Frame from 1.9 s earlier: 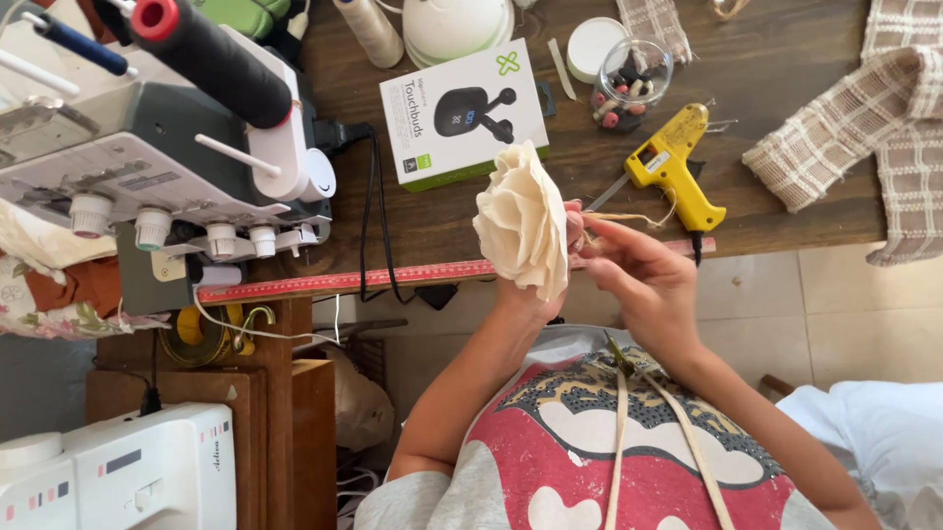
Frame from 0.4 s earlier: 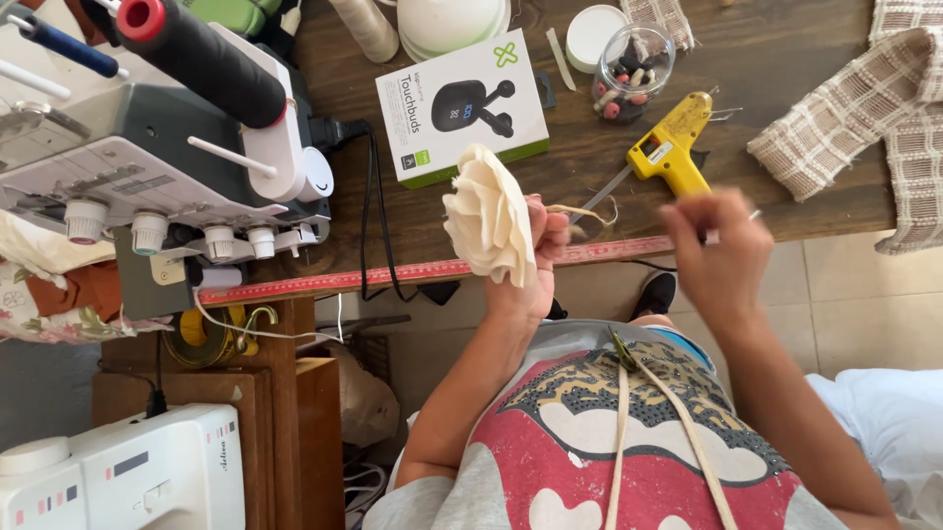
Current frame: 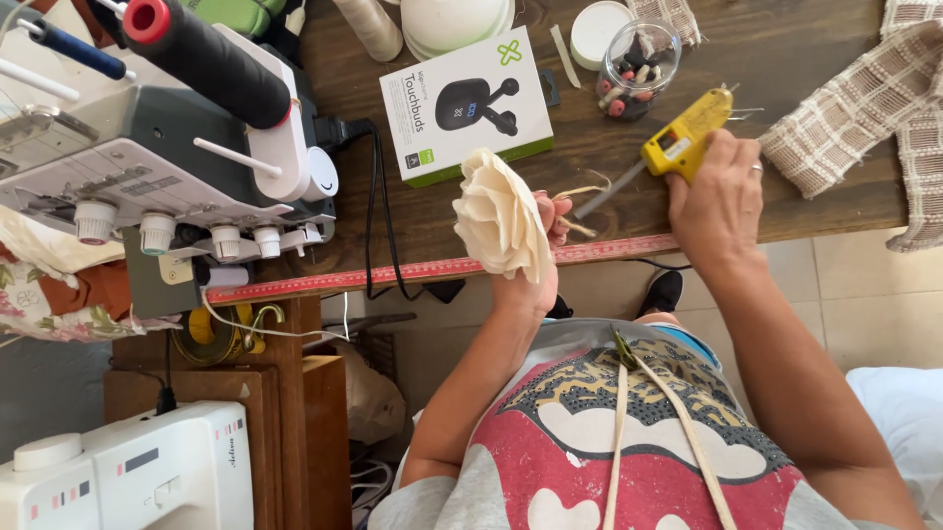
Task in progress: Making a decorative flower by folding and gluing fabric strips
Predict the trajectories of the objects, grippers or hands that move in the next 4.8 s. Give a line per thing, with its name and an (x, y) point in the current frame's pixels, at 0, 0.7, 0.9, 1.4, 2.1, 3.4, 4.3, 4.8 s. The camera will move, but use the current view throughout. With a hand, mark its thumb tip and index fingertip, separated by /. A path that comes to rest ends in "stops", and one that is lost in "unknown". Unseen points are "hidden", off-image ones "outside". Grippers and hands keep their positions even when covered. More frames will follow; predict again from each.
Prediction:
cream fabric flower with twine stems: (501, 216) (528, 216) (530, 217) (526, 217) (505, 215) (521, 207) (522, 216) (535, 224)
yellow hot glue gun: (685, 141) (685, 264) (683, 260) (688, 264) (690, 156) (698, 141) stops
left hand: (550, 198)/(540, 193) (569, 199)/(557, 183) (563, 200)/(557, 181) (554, 210)/(557, 185) (525, 195)/(535, 179) (592, 182)/(568, 169) (572, 200)/(565, 179) (570, 212)/(571, 189)
right hand: (672, 182)/(713, 137) (632, 286)/(648, 295) (632, 283)/(646, 296) (641, 288)/(656, 305) (682, 192)/(723, 161) (600, 190)/(597, 201) (613, 189)/(596, 224) (609, 214)/(601, 215)

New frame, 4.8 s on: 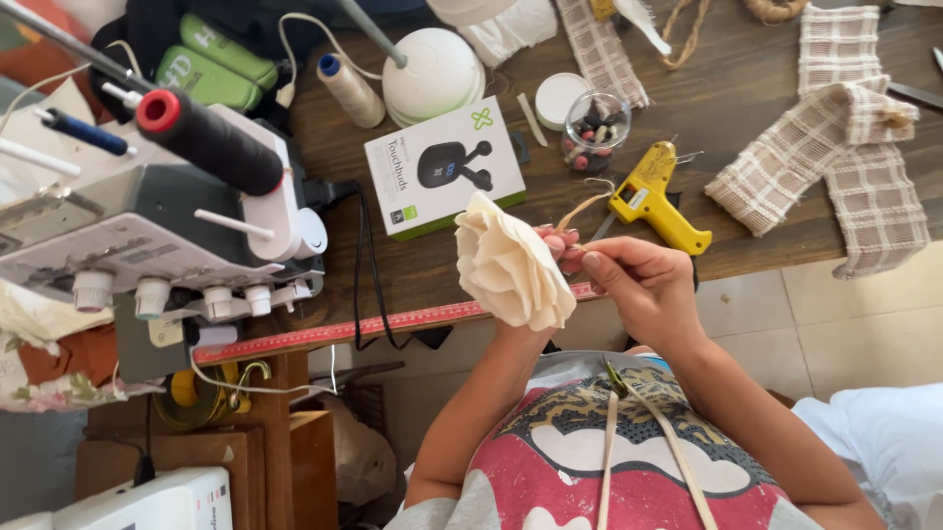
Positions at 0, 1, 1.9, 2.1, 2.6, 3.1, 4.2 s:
cream fabric flower with twine stems: (513, 265) (819, 206) (832, 181) (850, 176) (917, 190) (883, 210) (895, 209)
metal scissors: (921, 94) (921, 94) outside outside outside outside outside
left hand: (544, 252)/(544, 232) (882, 195)/(881, 190) (903, 151)/(898, 158) (913, 147)/(927, 154) outside (941, 217)/outside outside
right hand: (577, 253)/(571, 255) outside outside outside outside outside outside

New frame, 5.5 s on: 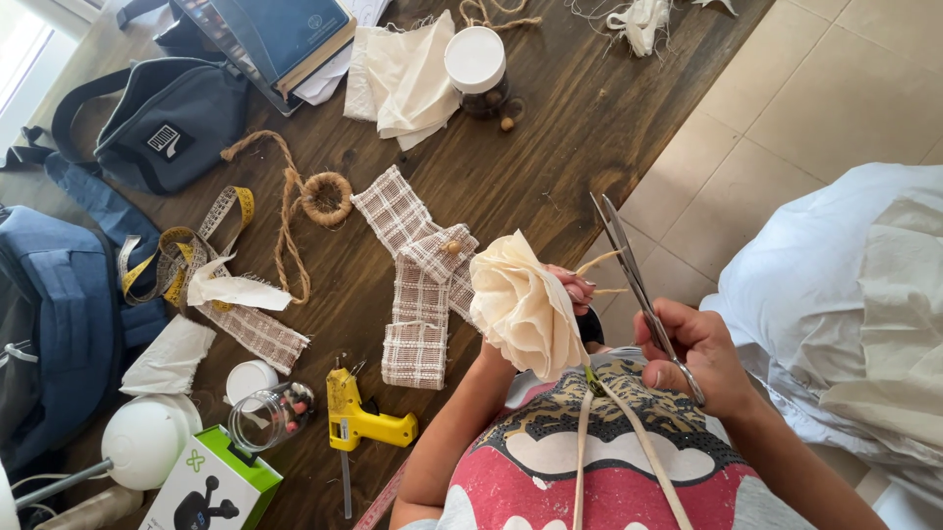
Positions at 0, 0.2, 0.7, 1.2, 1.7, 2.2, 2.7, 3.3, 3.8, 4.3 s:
cream fabric flower with twine stems: (526, 305) (526, 305) (496, 302) (457, 354) (461, 357) (467, 338) (475, 331) (465, 332) (479, 335) (488, 321)
metal scissors: (645, 299) (642, 296) (669, 206) (565, 132) (550, 143) stops
left hand: (563, 280)/(572, 276) (562, 280)/(572, 276) (539, 271)/(550, 269) (477, 314)/(473, 305) (482, 313)/(478, 306) (497, 300)/(495, 293) (507, 292)/(507, 286) (503, 287)/(500, 291) (511, 287)/(507, 292) (517, 287)/(515, 289)
right hand: (636, 378)/(636, 348) (628, 370)/(636, 347) (659, 267)/(677, 241) (605, 128)/(572, 113) (456, 296)/(460, 296) (477, 269)/(490, 282) (486, 254)/(507, 273) (511, 221)/(496, 208) (515, 275)/(516, 278) (541, 241)/(526, 263)

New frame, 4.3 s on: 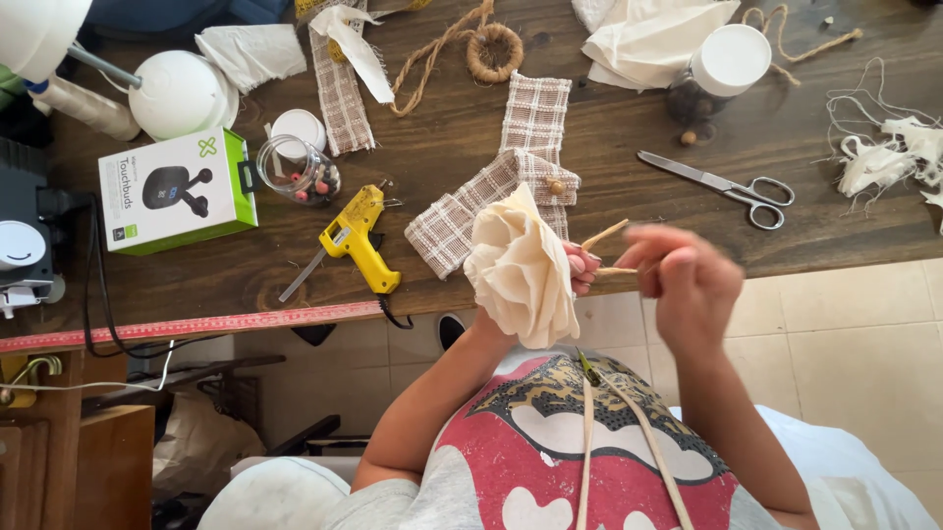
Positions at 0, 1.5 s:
cream fabric flower with twine stems: (522, 268) (397, 300)
left hand: (569, 265)/(566, 265) (452, 282)/(454, 278)
right hand: (665, 243)/(627, 249) (633, 228)/(611, 243)

